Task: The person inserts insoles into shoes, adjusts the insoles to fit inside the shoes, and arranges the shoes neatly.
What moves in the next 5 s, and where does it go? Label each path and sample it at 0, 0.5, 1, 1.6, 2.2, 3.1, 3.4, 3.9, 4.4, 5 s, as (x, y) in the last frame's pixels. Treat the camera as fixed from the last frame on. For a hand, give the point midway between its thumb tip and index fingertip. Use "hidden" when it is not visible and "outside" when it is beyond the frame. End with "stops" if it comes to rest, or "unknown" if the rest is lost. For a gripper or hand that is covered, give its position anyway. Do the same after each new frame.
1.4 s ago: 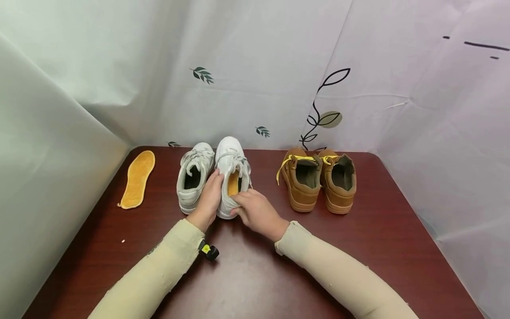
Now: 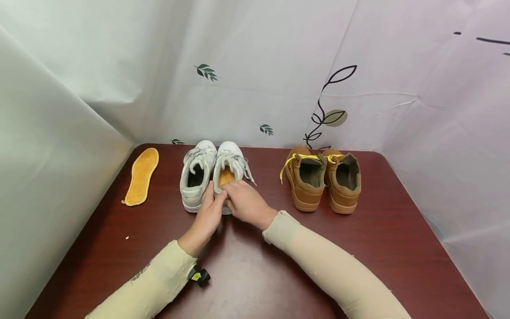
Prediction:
white sneaker: (198, 175) (198, 175) (198, 175) (198, 173) (194, 172) (178, 171) (177, 169) (178, 172) (188, 170) (225, 175)
left hand: (212, 187) (212, 189) (179, 182) (159, 176) (154, 171) (159, 170) (160, 171) (159, 175) (165, 174) (201, 182)
right hand: (218, 198) (212, 195) (204, 193) (182, 196) (182, 198) (185, 215) (187, 218) (192, 223) (205, 228) (237, 238)

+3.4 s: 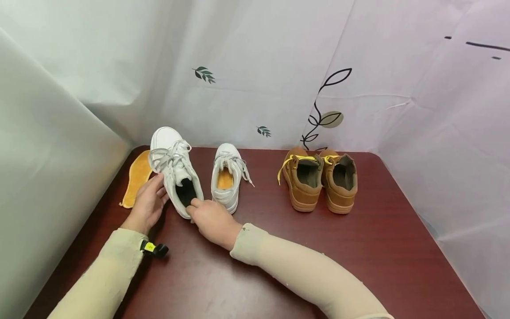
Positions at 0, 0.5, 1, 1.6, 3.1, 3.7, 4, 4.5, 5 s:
white sneaker: (176, 171) (177, 173) (187, 172) (224, 177) (267, 200) (266, 203) stops
left hand: (159, 173) (157, 176) (164, 176) (201, 183) (251, 202) (252, 208) stops
right hand: (186, 220) (191, 225) (205, 229) (237, 238) (264, 237) (261, 238) (263, 228) (265, 199) (267, 189)

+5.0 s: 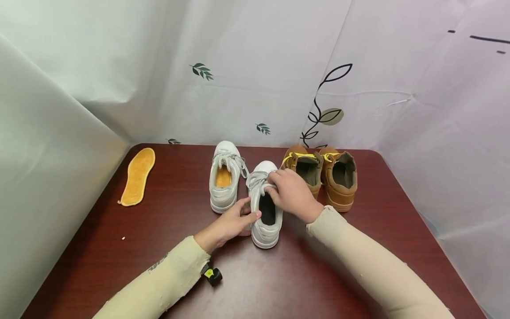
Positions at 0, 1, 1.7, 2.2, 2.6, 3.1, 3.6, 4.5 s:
orange insole: (138, 176) (138, 176) (138, 176) (138, 173) (138, 175) (143, 179) (145, 185) (147, 185)
left hand: (252, 206) (250, 209) (207, 206) (151, 185) (133, 188) (133, 194) (138, 187) (146, 183)

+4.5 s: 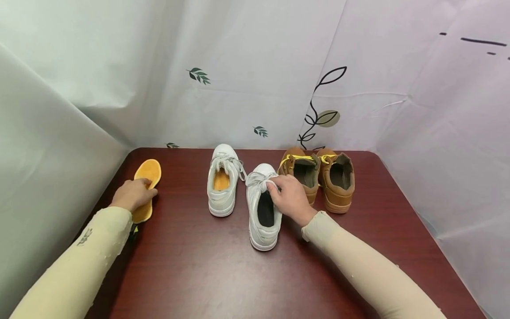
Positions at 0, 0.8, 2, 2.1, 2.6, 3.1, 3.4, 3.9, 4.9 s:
orange insole: (145, 189) (151, 192) (193, 213) (199, 218) (235, 239) (255, 233) (251, 234) (255, 231) (261, 224)
left hand: (145, 187) (150, 194) (190, 212) (195, 216) (232, 234) (248, 230) (246, 233) unknown

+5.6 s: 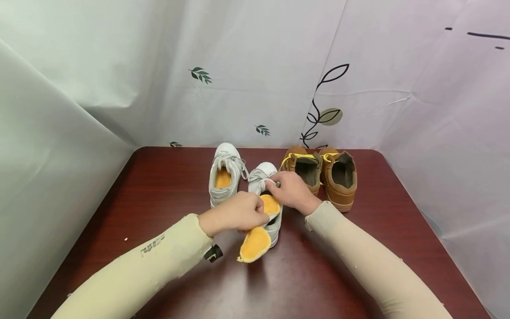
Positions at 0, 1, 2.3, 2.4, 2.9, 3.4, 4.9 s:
orange insole: (261, 227) (274, 226) (275, 218) (275, 220) (270, 205) (271, 202) (269, 200)
left hand: (257, 223) (269, 216) (280, 228) (279, 230) (269, 228) (267, 216) (270, 219)

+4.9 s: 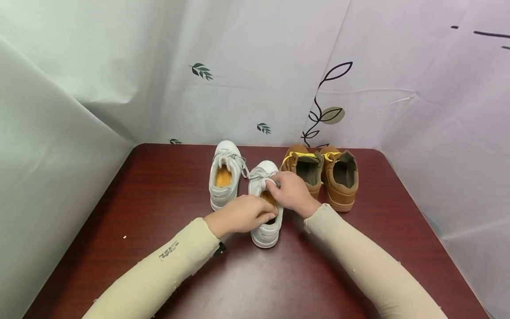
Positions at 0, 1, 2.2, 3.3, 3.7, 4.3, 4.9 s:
white sneaker: (265, 203) (266, 203) (265, 204) (265, 203) (265, 203) (264, 199) (254, 186)
orange insole: (269, 199) (267, 207) (267, 211) (267, 211) (267, 211) (266, 222) (260, 216)
left hand: (271, 219) (264, 233) (247, 198) (245, 198) (247, 198) (245, 197) (232, 188)
right hand: (265, 187) (265, 188) (263, 190) (256, 234) (259, 241) (259, 255) (251, 246)

